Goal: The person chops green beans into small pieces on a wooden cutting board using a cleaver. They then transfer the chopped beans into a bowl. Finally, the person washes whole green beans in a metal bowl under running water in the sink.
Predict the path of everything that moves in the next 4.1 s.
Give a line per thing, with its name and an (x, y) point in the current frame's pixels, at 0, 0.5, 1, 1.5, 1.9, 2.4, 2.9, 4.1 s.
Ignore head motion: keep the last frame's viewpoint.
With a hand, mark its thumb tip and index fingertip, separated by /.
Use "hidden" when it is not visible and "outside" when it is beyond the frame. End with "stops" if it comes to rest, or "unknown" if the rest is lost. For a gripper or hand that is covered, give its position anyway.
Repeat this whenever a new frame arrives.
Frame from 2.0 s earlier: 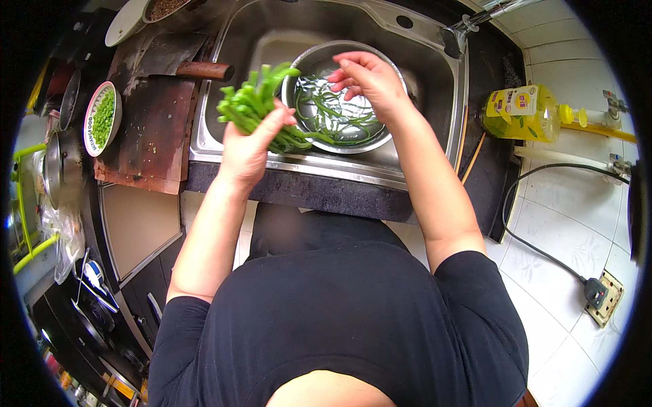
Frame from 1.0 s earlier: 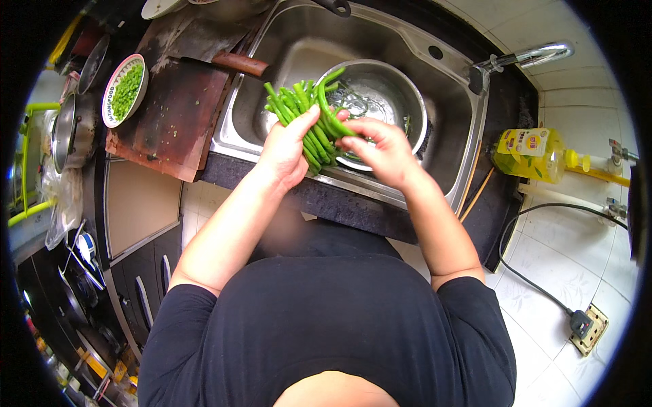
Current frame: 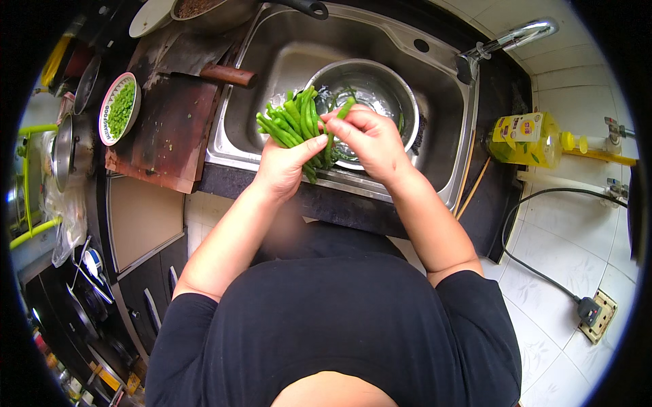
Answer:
bunch of long green beans: (300, 127) (325, 157) (340, 181) (327, 160) (336, 176) (341, 182) (300, 137) (323, 132)
left hand: (323, 136)/(320, 116) (338, 180)/(356, 148) (339, 193)/(358, 177) (336, 173)/(347, 154) (338, 186)/(349, 166) (343, 188)/(350, 169) (322, 146)/(325, 134) (346, 150)/(345, 133)
right hand: (331, 129)/(327, 116) (341, 104)/(336, 126) (355, 99)/(340, 126) (357, 121)/(339, 120) (363, 115)/(350, 116) (360, 122)/(353, 140) (365, 113)/(365, 107) (331, 102)/(325, 93)

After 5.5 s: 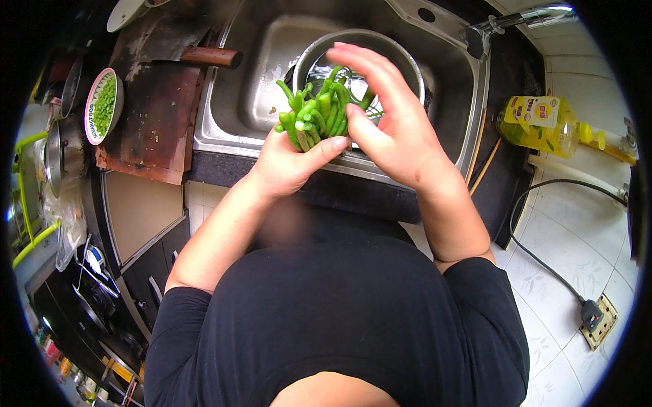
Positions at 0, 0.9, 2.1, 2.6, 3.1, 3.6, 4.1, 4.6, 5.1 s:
bunch of long green beans: (318, 115) (323, 103) (341, 113) (316, 114) (315, 113) (196, 110) (222, 119) (259, 115) (237, 118)
short green bean scrap: hidden hidden (393, 127) (412, 98) (452, 114) (476, 127) (493, 136) stops
left hand: (342, 141)/(345, 116) (349, 131)/(343, 101) (351, 139)/(351, 118) (333, 130)/(332, 124) (329, 128)/(331, 110) (156, 100)/(166, 87) (224, 101)/(225, 93) (280, 108)/(282, 90) (257, 116)/(252, 102)
right hand: (349, 111)/(339, 71) (371, 84)/(361, 92) (394, 128)/(389, 139) (406, 98)/(392, 108) (348, 114)/(343, 107) (482, 119)/(489, 114) (330, 122)/(330, 113) (293, 128)/(291, 118) (334, 103)/(335, 98)

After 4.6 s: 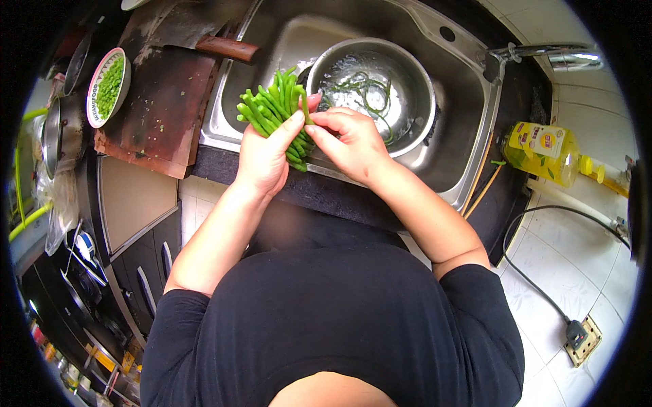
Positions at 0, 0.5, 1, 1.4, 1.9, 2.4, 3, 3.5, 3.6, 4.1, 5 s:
bunch of long green beans: (277, 117) (255, 118) (288, 110) (261, 107) (283, 107) (283, 110) (266, 119) (283, 111) (285, 108) (271, 111) (268, 112)
single green bean: (388, 90) (388, 90) (388, 90) (385, 85) (349, 78) hidden hidden hidden hidden hidden hidden
curved green bean: hidden hidden hidden hidden hidden (389, 101) (346, 111) (323, 84) (313, 93) (305, 88) hidden
left hand: (301, 113)/(303, 94) (277, 119)/(272, 103) (314, 121)/(313, 99) (278, 108)/(272, 78) (303, 100)/(307, 88) (313, 114)/(316, 96) (280, 118)/(279, 107) (302, 107)/(301, 97) (308, 108)/(304, 92) (293, 108)/(288, 96) (294, 107)/(289, 81)
right hand: (310, 134)/(308, 124) (344, 109)/(346, 105) (330, 118)/(330, 110) (376, 94)/(384, 90) (373, 91)/(360, 88) (316, 116)/(319, 114) (345, 109)/(353, 96) (330, 102)/(325, 89) (322, 110)/(318, 94) (318, 124)/(308, 109) (333, 88)/(328, 80)

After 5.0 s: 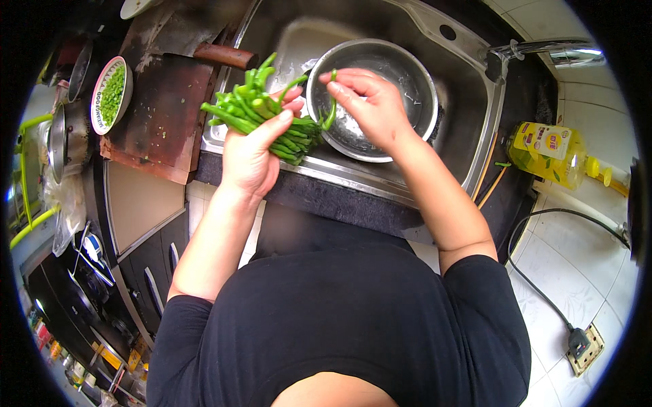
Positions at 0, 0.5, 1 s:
bunch of long green beans: (263, 119) (247, 79) (89, 65)
left hand: (289, 114)/(284, 87) (245, 50)/(264, 41) unknown
right hand: (330, 93)/(325, 84) (390, 71)/(372, 63) (367, 96)/(362, 95)

